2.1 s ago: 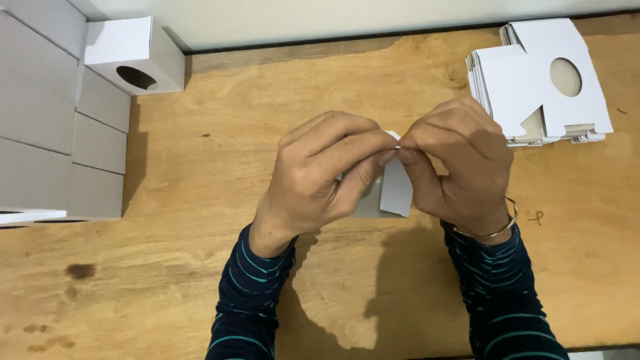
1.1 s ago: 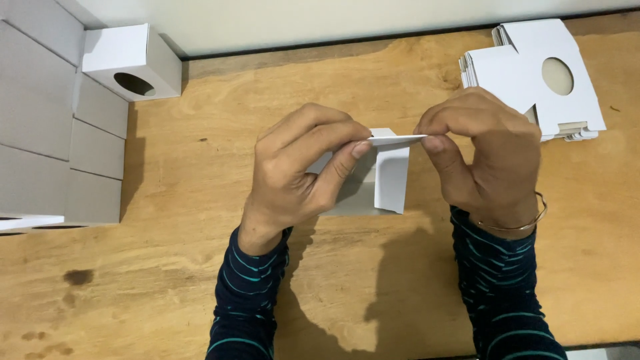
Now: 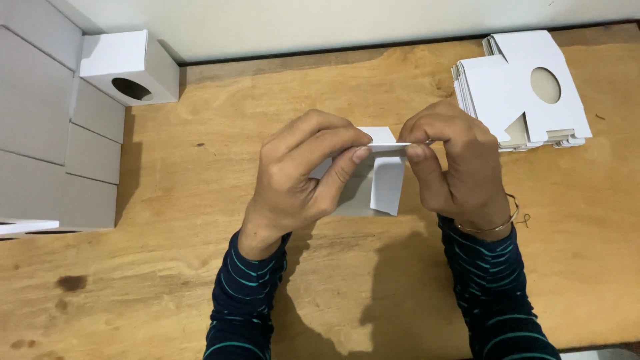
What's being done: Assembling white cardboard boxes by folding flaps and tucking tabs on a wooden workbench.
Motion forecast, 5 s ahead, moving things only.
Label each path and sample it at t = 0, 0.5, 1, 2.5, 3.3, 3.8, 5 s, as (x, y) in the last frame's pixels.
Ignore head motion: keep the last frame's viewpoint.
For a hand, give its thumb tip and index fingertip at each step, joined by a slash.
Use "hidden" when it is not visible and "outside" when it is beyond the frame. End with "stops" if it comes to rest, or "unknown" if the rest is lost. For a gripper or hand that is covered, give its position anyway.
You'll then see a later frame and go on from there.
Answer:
white cardboard box with oval window: (364, 176) (365, 186) (369, 196) (360, 187) (387, 193) stops
left hand: (362, 148)/(365, 139) (367, 149)/(370, 144) (373, 154)/(376, 152) (376, 158)/(371, 155) (391, 156)/(390, 158) (392, 162)/(388, 157) (382, 183)/(380, 157)
right hand: (410, 140)/(409, 155) (411, 146)/(410, 146) (401, 149)/(403, 152) (406, 151)/(408, 153) (404, 150)/(412, 146) (405, 147)/(414, 152) (422, 150)/(428, 157)

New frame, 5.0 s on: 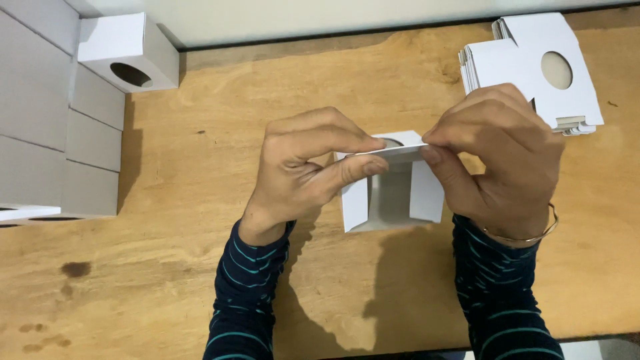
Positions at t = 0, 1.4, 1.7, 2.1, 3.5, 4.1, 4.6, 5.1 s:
white cardboard box with oval window: (390, 184) (381, 184) (381, 178) (373, 185) (384, 186) (377, 141) (375, 115) (366, 122)
left hand: (383, 169)/(382, 142) (378, 153)/(375, 139) (385, 150)/(380, 146) (389, 155)/(386, 148) (357, 145)/(358, 134) (345, 102)/(340, 90) (334, 90)/(332, 73) (331, 88)/(332, 73)
right hand: (425, 135)/(431, 142) (426, 135)/(430, 136) (404, 140)/(408, 137) (395, 148)/(402, 145) (440, 133)/(445, 138) (433, 93)/(439, 95) (441, 76)/(441, 66) (424, 72)/(424, 57)

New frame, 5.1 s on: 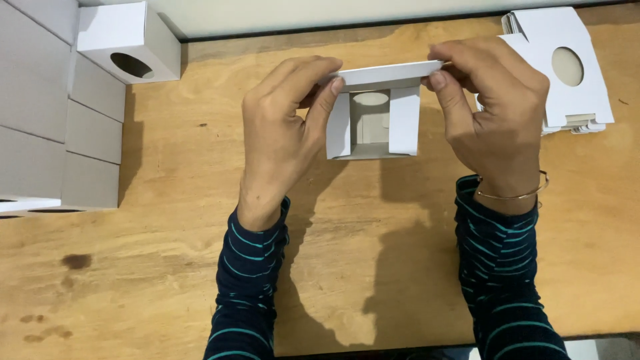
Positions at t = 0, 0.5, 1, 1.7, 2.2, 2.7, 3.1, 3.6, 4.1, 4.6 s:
white cardboard box with oval window: (374, 115) (356, 121) (357, 118) (353, 113) (354, 111) (356, 105) (357, 104) (357, 104) (357, 100) (357, 114)
left hand: (339, 79)/(341, 64) (333, 83)/(332, 72) (334, 102)/(334, 102) (313, 120)/(330, 115) (310, 119)/(330, 114) (318, 121)/(335, 113) (315, 123)/(331, 120) (324, 121)/(332, 129) (343, 129)/(339, 122) (359, 161)/(364, 78)
right hand: (435, 64)/(436, 48) (408, 77)/(409, 57) (391, 98)/(384, 90) (384, 116)/(379, 119) (381, 112)/(377, 116) (392, 110)/(382, 112) (390, 113)/(386, 119) (385, 117)/(391, 123) (365, 128)/(377, 87) (359, 144)/(369, 142)

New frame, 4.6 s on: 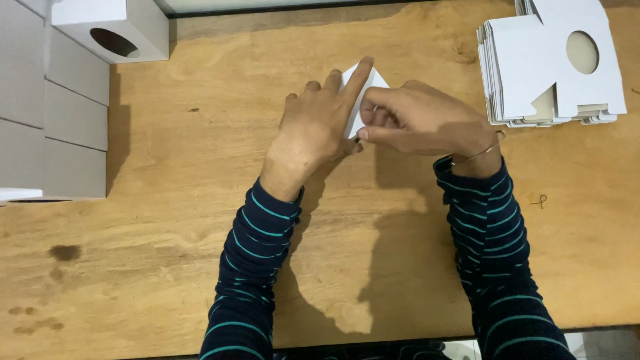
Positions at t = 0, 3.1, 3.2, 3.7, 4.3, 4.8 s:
white cardboard box with oval window: (360, 100) outside hidden outside (32, 18) (32, 18)
left hand: (360, 150)/(367, 61) (116, 29)/(86, 15) (117, 30)/(82, 16) (127, 37)/(80, 20) (134, 48)/(81, 31) (198, 43)/(184, 25)
right hand: (362, 133)/(372, 130) (103, 6)/outside (104, 8)/outside (140, 38)/outside (155, 55)/outside (250, 50)/(236, 15)

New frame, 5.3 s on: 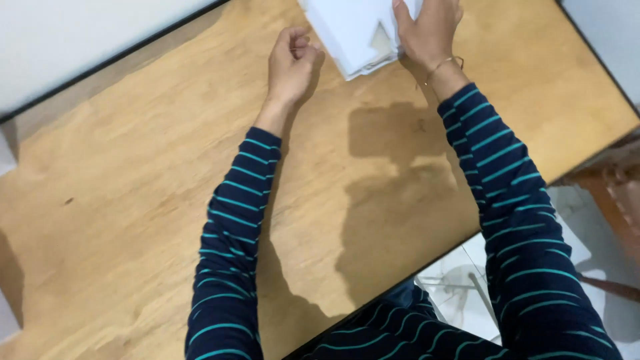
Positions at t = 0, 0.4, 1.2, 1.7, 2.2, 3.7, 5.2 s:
flat white box blank with oval cutout: (362, 22) (356, 10) (370, 39) (420, 93) (470, 98) (459, 106) (479, 94)
left hand: (315, 44)/(307, 35) (333, 41)/(322, 25) (296, 69)/(232, 19) (426, 134)/(296, 42) (431, 128)/(400, 46) (343, 78)/(346, 87) (371, 77)/(355, 100)
right hand: outside (394, 21)/outside (424, 28)/outside (443, 139)/(486, 54) (485, 121)/(613, 35) (539, 95)/(581, 70) (573, 84)/(612, 74)

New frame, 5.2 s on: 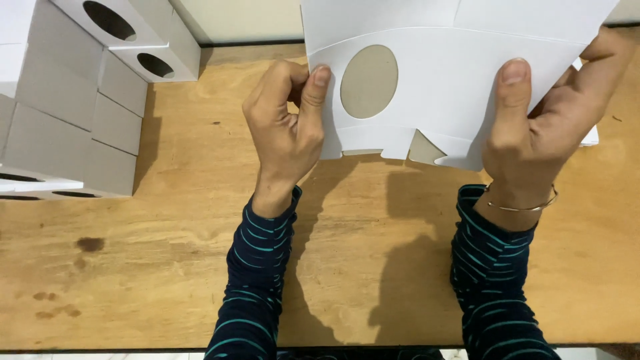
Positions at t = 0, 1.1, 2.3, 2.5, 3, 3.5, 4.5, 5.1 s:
flat white box blank with oval cutout: (430, 80) (445, 71) (476, 57) (480, 60) (490, 62) (496, 57) (448, 81) (437, 87)
left hand: (322, 71)/(313, 96) (324, 74)/(310, 104) (344, 80)/(319, 108) (347, 82)/(317, 113) (355, 92)/(324, 114) (359, 88)/(324, 117) (328, 87)/(302, 116) (313, 77)/(294, 112)
right hand: (518, 62)/(558, 49) (541, 54)/(580, 39) (587, 47)/(633, 22) (590, 46)/(639, 15) (605, 48)/outside (611, 47)/outside (552, 63)/(596, 34) (529, 74)/(573, 38)

